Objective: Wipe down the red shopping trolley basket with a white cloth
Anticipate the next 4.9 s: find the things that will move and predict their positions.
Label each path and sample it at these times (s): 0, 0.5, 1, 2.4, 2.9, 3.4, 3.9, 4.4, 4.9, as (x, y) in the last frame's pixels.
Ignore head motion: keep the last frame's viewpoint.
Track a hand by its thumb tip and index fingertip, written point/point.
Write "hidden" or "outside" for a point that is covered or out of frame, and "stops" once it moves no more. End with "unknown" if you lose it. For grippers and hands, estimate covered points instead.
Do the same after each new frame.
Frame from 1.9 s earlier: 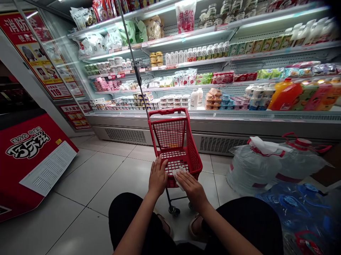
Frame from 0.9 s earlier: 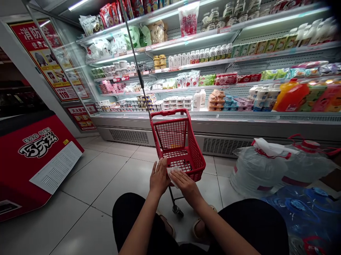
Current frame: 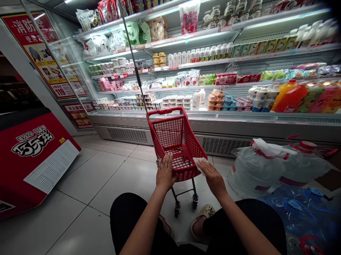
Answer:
small red shopping trolley: (175, 146) (174, 146) (172, 145) (166, 148) (171, 147) (178, 147) (181, 147) stops
white cloth: (200, 164) (184, 169) (188, 169) (195, 160) (189, 167) (191, 162) (179, 174) (182, 159) (190, 154)
left hand: (176, 173)/(172, 155) (173, 173)/(170, 156) (180, 180)/(182, 164) (174, 187)/(177, 171) (177, 175)/(171, 162) (187, 179)/(181, 161) (180, 182)/(172, 162) (177, 178)/(164, 160) (173, 176)/(165, 160)
right hand: (207, 172)/(197, 162) (193, 177)/(182, 170) (192, 178)/(182, 170) (200, 166)/(191, 163) (193, 172)/(184, 168) (197, 166)/(187, 164) (184, 182)/(173, 178) (188, 166)/(178, 160) (192, 161)/(184, 154)

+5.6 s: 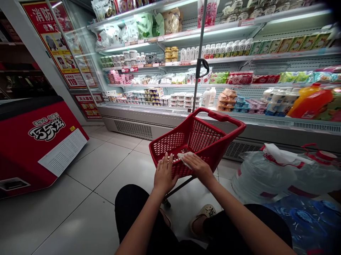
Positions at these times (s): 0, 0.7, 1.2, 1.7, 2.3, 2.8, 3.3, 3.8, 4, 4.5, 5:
small red shopping trolley: (194, 147) (197, 147) (198, 147) (199, 147) (200, 147) (204, 148) (204, 149) (199, 148) (198, 148) (196, 148) (194, 148)
white cloth: (185, 158) (195, 156) (182, 162) (196, 156) (189, 160) (180, 165) (194, 161) (200, 154) (194, 153) (197, 153) (204, 154)
left hand: (177, 173)/(173, 155) (177, 172)/(175, 154) (176, 173)/(174, 154) (180, 173)/(175, 153) (177, 174)/(170, 151) (178, 173)/(173, 152) (187, 172)/(183, 153) (182, 168)/(179, 151) (181, 167)/(182, 151) (187, 167)/(187, 151) (192, 169)/(194, 153)
right hand: (192, 165)/(182, 158) (199, 162)/(190, 154) (182, 169)/(173, 161) (199, 163)/(189, 154) (195, 167)/(184, 159) (175, 173)/(166, 168) (194, 167)/(185, 159) (203, 162)/(193, 153) (200, 161)/(189, 153) (200, 162)/(190, 154) (207, 161)/(196, 153)

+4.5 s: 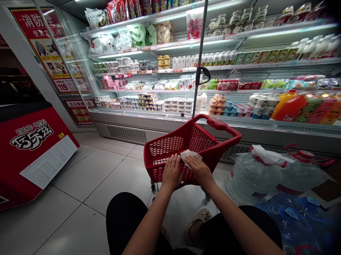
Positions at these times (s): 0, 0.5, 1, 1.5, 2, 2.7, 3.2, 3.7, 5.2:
white cloth: (190, 157) (197, 157) (206, 153) (202, 154) (198, 155) (195, 157) (192, 158) (186, 163) (194, 159)
left hand: (181, 171)/(181, 155) (185, 173)/(187, 157) (185, 175)/(188, 158) (185, 176)/(188, 158) (187, 176)/(188, 157) (187, 176)/(189, 157) (185, 175)/(184, 158) (176, 179)/(179, 161) (167, 180)/(175, 165)
right hand: (193, 165)/(183, 158) (199, 165)/(189, 157) (211, 161)/(201, 153) (207, 162)/(198, 153) (203, 162)/(194, 153) (202, 164)/(192, 157) (198, 165)/(188, 159) (190, 170)/(179, 163) (200, 168)/(191, 159)

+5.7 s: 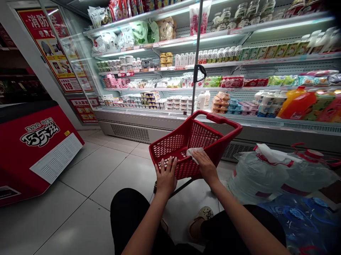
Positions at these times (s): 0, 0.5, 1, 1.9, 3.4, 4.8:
white cloth: (194, 154) (193, 151) (188, 153) (181, 157) (173, 163) (200, 150)
left hand: (175, 176)/(177, 159) (172, 172)/(175, 155) (173, 172)/(176, 155) (170, 174)/(168, 157) (166, 175)/(166, 160) (177, 174)/(177, 156)
right hand: (200, 162)/(191, 153) (201, 157)/(192, 150) (196, 161)/(187, 153) (188, 164)/(180, 156) (180, 168)/(171, 163) (209, 154)/(200, 148)

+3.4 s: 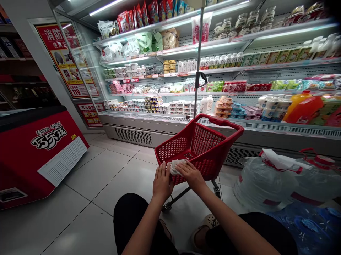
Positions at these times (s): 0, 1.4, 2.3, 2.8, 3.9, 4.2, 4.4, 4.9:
white cloth: (177, 167) (204, 154) (206, 155) (208, 152) (211, 152) (206, 152) (191, 161) (197, 157)
left hand: (169, 179)/(170, 163) (181, 178)/(181, 160) (195, 173)/(196, 155) (198, 172)/(198, 154) (175, 177)/(178, 162) (178, 180)/(181, 163) (179, 182)/(181, 164) (170, 175)/(178, 165)
right hand: (184, 172)/(174, 166) (213, 158)/(204, 152) (215, 160)/(205, 153) (217, 160)/(207, 152) (221, 159)/(211, 150) (214, 158)/(204, 150) (198, 169)/(189, 160) (202, 163)/(196, 153)

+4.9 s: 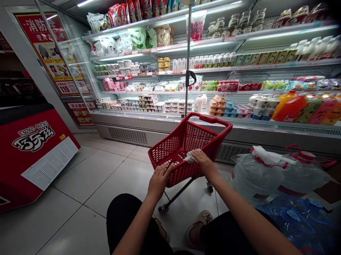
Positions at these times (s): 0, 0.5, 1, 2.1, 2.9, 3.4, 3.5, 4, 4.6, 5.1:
white cloth: (191, 157) (188, 167) (190, 171) (203, 152) (196, 169) (204, 166) (196, 167) (201, 167) (190, 168) (194, 168)
left hand: (165, 175)/(172, 164) (180, 177)/(183, 166) (176, 180)/(185, 168) (179, 183)/(190, 170) (181, 181)/(190, 167) (182, 183)/(189, 166) (185, 184)/(190, 165) (179, 181)/(186, 165) (184, 185)/(189, 166) (188, 186)/(190, 166)
right hand: (197, 162)/(190, 152) (196, 169)/(186, 164) (196, 180)/(185, 170) (208, 155)/(201, 148) (202, 179)/(193, 170) (209, 176)/(201, 165) (201, 179)/(194, 168) (214, 177)/(205, 166) (197, 173)/(189, 165) (201, 177)/(193, 166)

